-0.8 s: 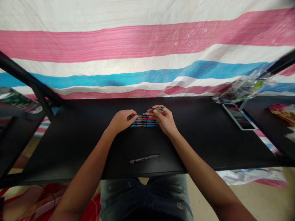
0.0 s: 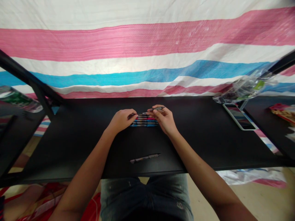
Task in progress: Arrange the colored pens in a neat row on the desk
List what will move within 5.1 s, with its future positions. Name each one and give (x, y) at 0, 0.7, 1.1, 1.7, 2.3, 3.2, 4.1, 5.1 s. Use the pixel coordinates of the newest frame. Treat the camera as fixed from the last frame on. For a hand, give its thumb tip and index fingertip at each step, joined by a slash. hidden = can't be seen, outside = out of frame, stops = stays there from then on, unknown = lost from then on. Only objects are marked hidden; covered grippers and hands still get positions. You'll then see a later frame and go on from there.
right hand: (154, 110)/(154, 108) (154, 111)/(154, 109) (152, 112)/(152, 109) (153, 112)/(153, 109) (155, 111)/(155, 109) (152, 113)/(152, 110) (150, 114)/(150, 112) (149, 115)/(150, 112)

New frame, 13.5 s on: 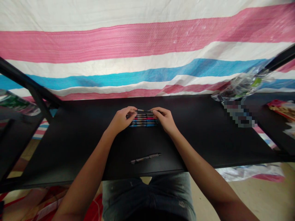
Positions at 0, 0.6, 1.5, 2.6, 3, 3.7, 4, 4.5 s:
gray and black pen: (145, 110) (145, 113) (144, 115) (143, 115) (143, 116) (138, 109) stops
left hand: (135, 114)/(137, 111) (137, 116)/(139, 114) (139, 119)/(141, 117) (137, 117)/(139, 116) (138, 118)/(140, 116) (124, 102)/(132, 106) (125, 106)/(129, 110) (123, 106)/(127, 111)
right hand: (153, 111)/(150, 111) (149, 114)/(149, 111) (146, 118)/(146, 117) (149, 116)/(149, 115) (149, 116)/(149, 117) (149, 115)/(151, 117) (150, 115)/(151, 115) (151, 114)/(150, 113)

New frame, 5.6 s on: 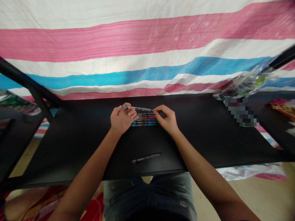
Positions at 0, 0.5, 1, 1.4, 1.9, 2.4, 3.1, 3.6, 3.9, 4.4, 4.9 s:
gray and black pen: (138, 109) (138, 109) (139, 109) (139, 109) (139, 109) (139, 109) (140, 111) (143, 117) (145, 124) (144, 127) (145, 127)
left hand: (123, 104)/(127, 108) (123, 105)/(126, 109) (124, 105)/(127, 109) (123, 105)/(126, 109) (124, 105)/(126, 109) (125, 106)/(128, 110) (127, 105)/(134, 111) (136, 120)/(137, 119) (138, 129)/(137, 128) (137, 129)/(137, 127) (141, 129)/(145, 114)
right hand: (155, 111)/(154, 113) (155, 112)/(154, 113) (155, 112)/(154, 113) (154, 112)/(154, 113) (154, 112)/(154, 113) (154, 112)/(154, 113) (152, 113)/(151, 110) (153, 118)/(153, 118) (152, 126)/(152, 124) (152, 128)/(155, 125) (152, 127)/(156, 124)

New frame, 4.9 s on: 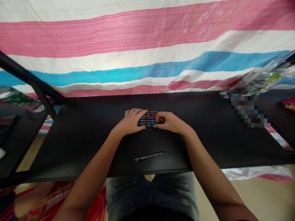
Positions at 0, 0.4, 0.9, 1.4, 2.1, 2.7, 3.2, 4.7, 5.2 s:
gray and black pen: (150, 156) (150, 156) (163, 136) (158, 103) (153, 112) (152, 113) (152, 112) (158, 112) (157, 112)
left hand: (144, 128)/(148, 112) (144, 128)/(148, 112) (144, 128)/(148, 112) (142, 116)/(142, 102) (142, 113)/(144, 113) (141, 114)/(143, 115) (142, 113)/(143, 115) (141, 116)/(144, 114) (140, 115)/(144, 114)
right hand: (155, 126)/(159, 123) (158, 155)/(153, 145) (168, 133)/(169, 133) (167, 101)/(167, 104) (156, 114)/(155, 110) (155, 115)/(155, 111) (157, 113)/(156, 111) (161, 111)/(159, 109) (159, 111)/(158, 113)

